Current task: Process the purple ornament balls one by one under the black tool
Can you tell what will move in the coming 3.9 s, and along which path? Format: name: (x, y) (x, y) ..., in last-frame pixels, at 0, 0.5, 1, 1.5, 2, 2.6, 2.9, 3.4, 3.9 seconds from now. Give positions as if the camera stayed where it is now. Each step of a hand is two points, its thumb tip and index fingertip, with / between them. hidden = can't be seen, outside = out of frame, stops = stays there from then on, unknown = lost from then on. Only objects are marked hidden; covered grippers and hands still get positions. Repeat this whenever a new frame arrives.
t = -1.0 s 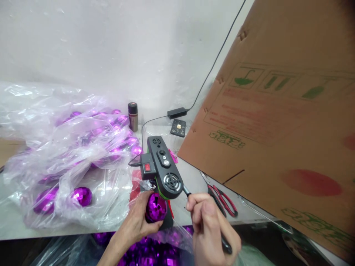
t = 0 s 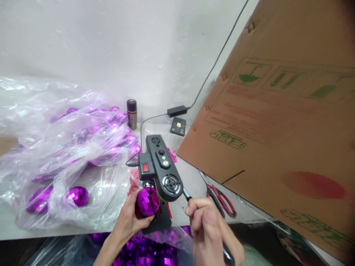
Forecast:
purple faceted ornament ball: (148, 202) (132, 206) (150, 204) (152, 202) (156, 205) stops
metal press lever with black grip: (207, 225) (206, 225) (207, 223) (207, 224) (207, 225) (201, 231) stops
left hand: (148, 212)/(142, 189) (131, 207)/(133, 197) (153, 212)/(145, 191) (155, 212)/(150, 189) (159, 215)/(151, 190) stops
right hand: (205, 209)/(193, 235) (206, 207)/(194, 236) (205, 204)/(191, 233) (204, 208)/(192, 234) (205, 209)/(193, 235) (202, 222)/(187, 239) (204, 220)/(186, 238) (206, 219)/(186, 239) (204, 221)/(185, 239)

